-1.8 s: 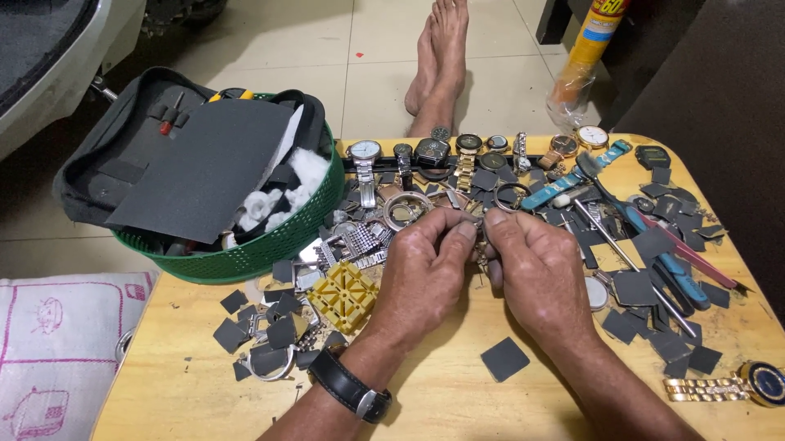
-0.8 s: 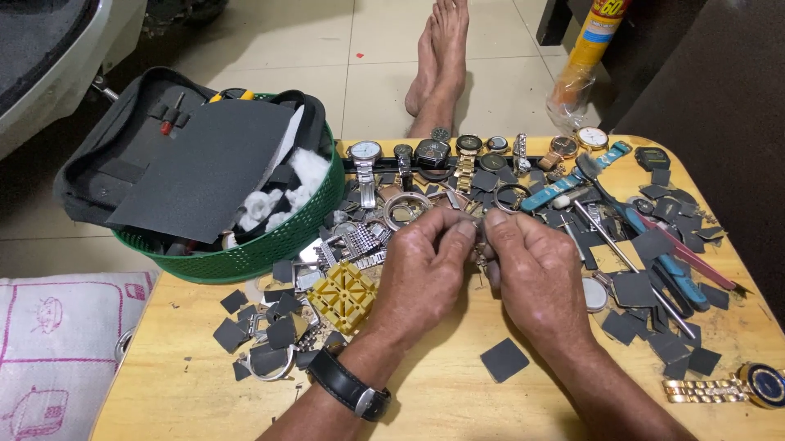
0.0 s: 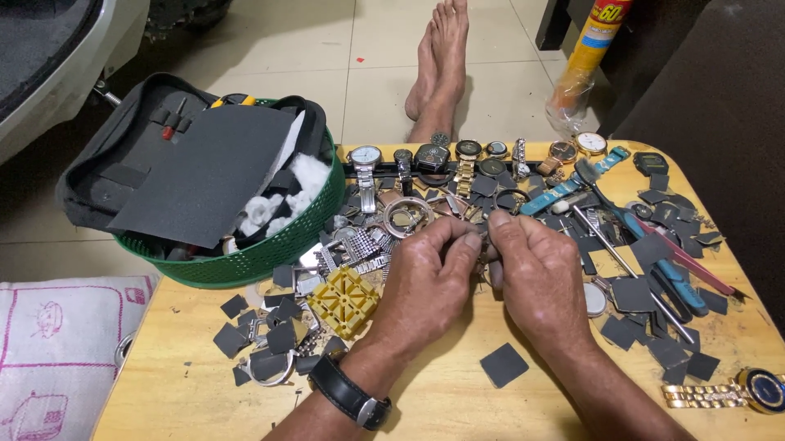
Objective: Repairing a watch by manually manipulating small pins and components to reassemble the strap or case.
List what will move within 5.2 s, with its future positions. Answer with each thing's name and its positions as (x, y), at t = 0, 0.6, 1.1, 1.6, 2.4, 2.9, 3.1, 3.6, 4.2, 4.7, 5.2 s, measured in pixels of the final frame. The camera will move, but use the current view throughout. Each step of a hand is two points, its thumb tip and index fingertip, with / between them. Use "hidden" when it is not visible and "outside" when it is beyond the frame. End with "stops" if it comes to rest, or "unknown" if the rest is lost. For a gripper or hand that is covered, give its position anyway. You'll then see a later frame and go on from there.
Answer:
right hand: (509, 215)/(489, 265) (504, 217)/(485, 268) (503, 219)/(489, 270) (504, 218)/(486, 268) (503, 221)/(488, 274) (510, 213)/(489, 261) (499, 219)/(483, 267) (501, 230)/(489, 270) (502, 234)/(498, 221) (500, 237)/(498, 214) (503, 237)/(494, 223)

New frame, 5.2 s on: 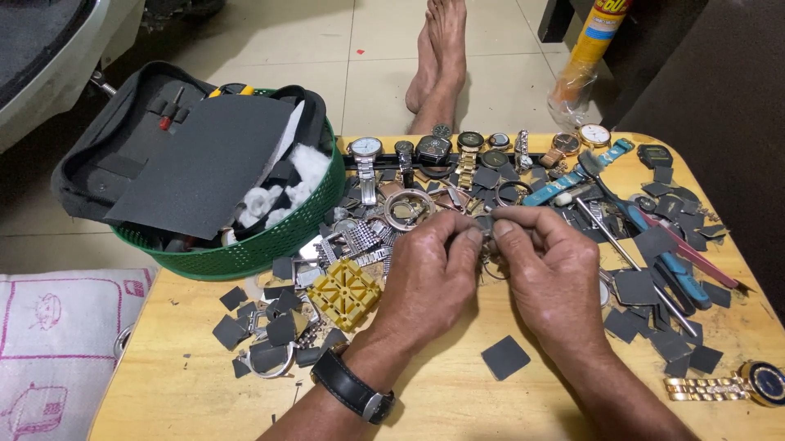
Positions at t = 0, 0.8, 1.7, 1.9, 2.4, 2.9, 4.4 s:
small metal watch case: (478, 227) (474, 224) (483, 232) (480, 229) (478, 227) (487, 230) (491, 236)
small dark sandpaper piece: (487, 223) (523, 223) (491, 225) (488, 227) (489, 223) (500, 224) (502, 230)
left hand: (468, 238)/(485, 240) (476, 237)/(483, 240) (479, 243)/(484, 246) (474, 237)/(482, 243) (467, 236)/(481, 242) (482, 238)/(486, 247) (487, 241)/(490, 251)
right hand: (504, 230)/(494, 216) (529, 237)/(525, 212) (504, 235)/(498, 216) (502, 241)/(495, 223) (508, 234)/(495, 212) (513, 232)/(510, 209) (513, 234)/(515, 218)

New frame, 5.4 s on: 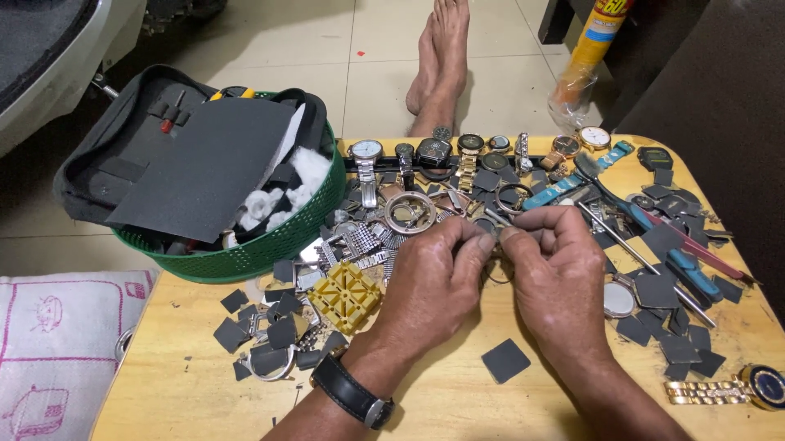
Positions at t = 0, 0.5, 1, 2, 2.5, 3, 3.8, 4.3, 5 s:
right hand: (515, 236)/(516, 222) (512, 237)/(514, 225) (506, 243)/(504, 226) (504, 246)/(497, 232) (506, 239)/(505, 225) (510, 237)/(506, 221) (510, 229)/(503, 216) (504, 232)/(494, 218) (504, 231)/(496, 217)

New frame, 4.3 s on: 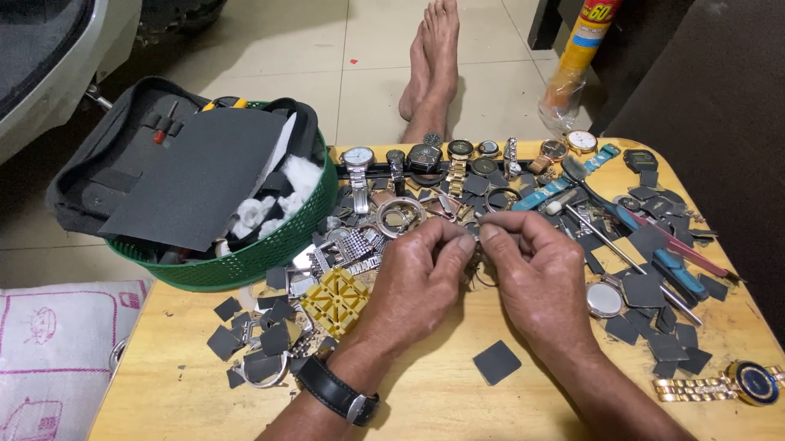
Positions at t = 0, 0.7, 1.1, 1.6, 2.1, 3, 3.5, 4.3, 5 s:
small metal watch case: (473, 238) (473, 239) (473, 237) (470, 232) (471, 232) (467, 220) (449, 227) (477, 236) (478, 237)
small dark sandpaper piece: (481, 228) (480, 228) (479, 229) (475, 229) (476, 230) (476, 229) (458, 234) (486, 230) (484, 230)
right hand: (492, 234)/(483, 221) (492, 233)/(484, 220) (493, 235)/(483, 222) (486, 237)/(479, 224) (483, 245)/(478, 230) (484, 243)/(482, 222) (467, 250)/(454, 225) (494, 238)/(487, 221) (494, 238)/(487, 223)

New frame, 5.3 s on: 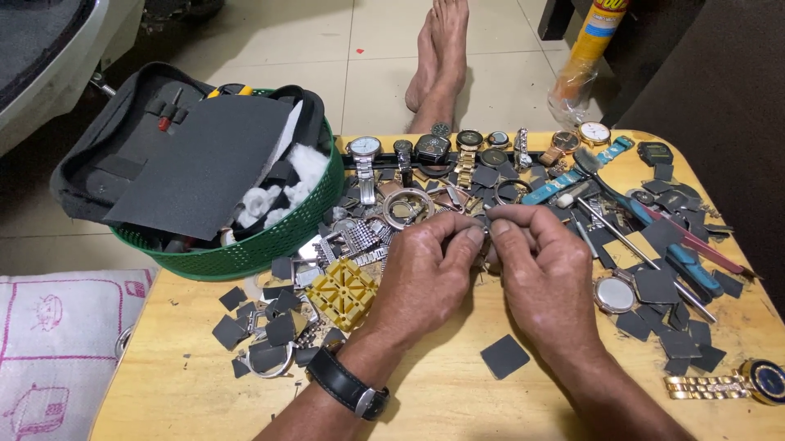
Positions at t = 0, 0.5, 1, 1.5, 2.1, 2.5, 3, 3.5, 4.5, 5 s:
left hand: (479, 243)/(488, 243) (477, 239)/(486, 241) (472, 233)/(481, 241) (471, 229)/(482, 235) (476, 236)/(484, 237) (475, 237)/(487, 241) (478, 240)/(488, 247) (480, 241)/(492, 244) (477, 240)/(488, 238) (475, 236)/(483, 241)
right hand: (499, 231)/(492, 217) (498, 236)/(488, 219) (498, 238)/(489, 223) (499, 239)/(490, 226) (500, 234)/(493, 215) (497, 236)/(489, 215) (498, 233)/(488, 212) (498, 232)/(489, 211) (498, 240)/(489, 217) (508, 231)/(506, 206)

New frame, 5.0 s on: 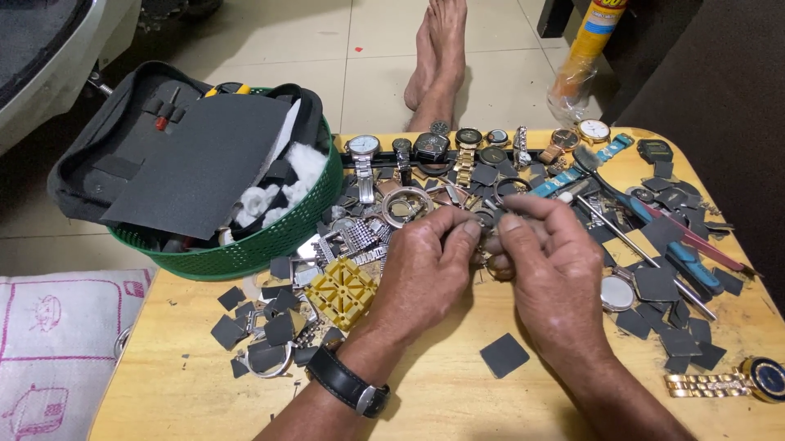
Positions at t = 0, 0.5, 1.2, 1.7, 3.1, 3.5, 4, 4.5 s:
small metal watch case: (478, 223) (481, 224) (482, 225) (479, 224) (482, 228) (483, 227) (479, 223) (459, 218)
small dark sandpaper piece: (499, 217) (487, 219) (487, 217) (487, 220) (488, 222) (489, 221) (496, 217) (521, 216)
left hand: (475, 234)/(482, 239) (476, 239)/(488, 241) (478, 239)/(490, 243) (474, 234)/(483, 238) (475, 238)/(488, 243) (476, 238)/(490, 245) (469, 233)/(488, 240) (472, 221)/(477, 221)
right hand: (507, 229)/(505, 204) (495, 233)/(489, 216) (496, 229)/(489, 214) (497, 231)/(490, 218) (502, 231)/(488, 217) (507, 229)/(491, 215) (514, 223)/(498, 209) (538, 225)/(527, 208)

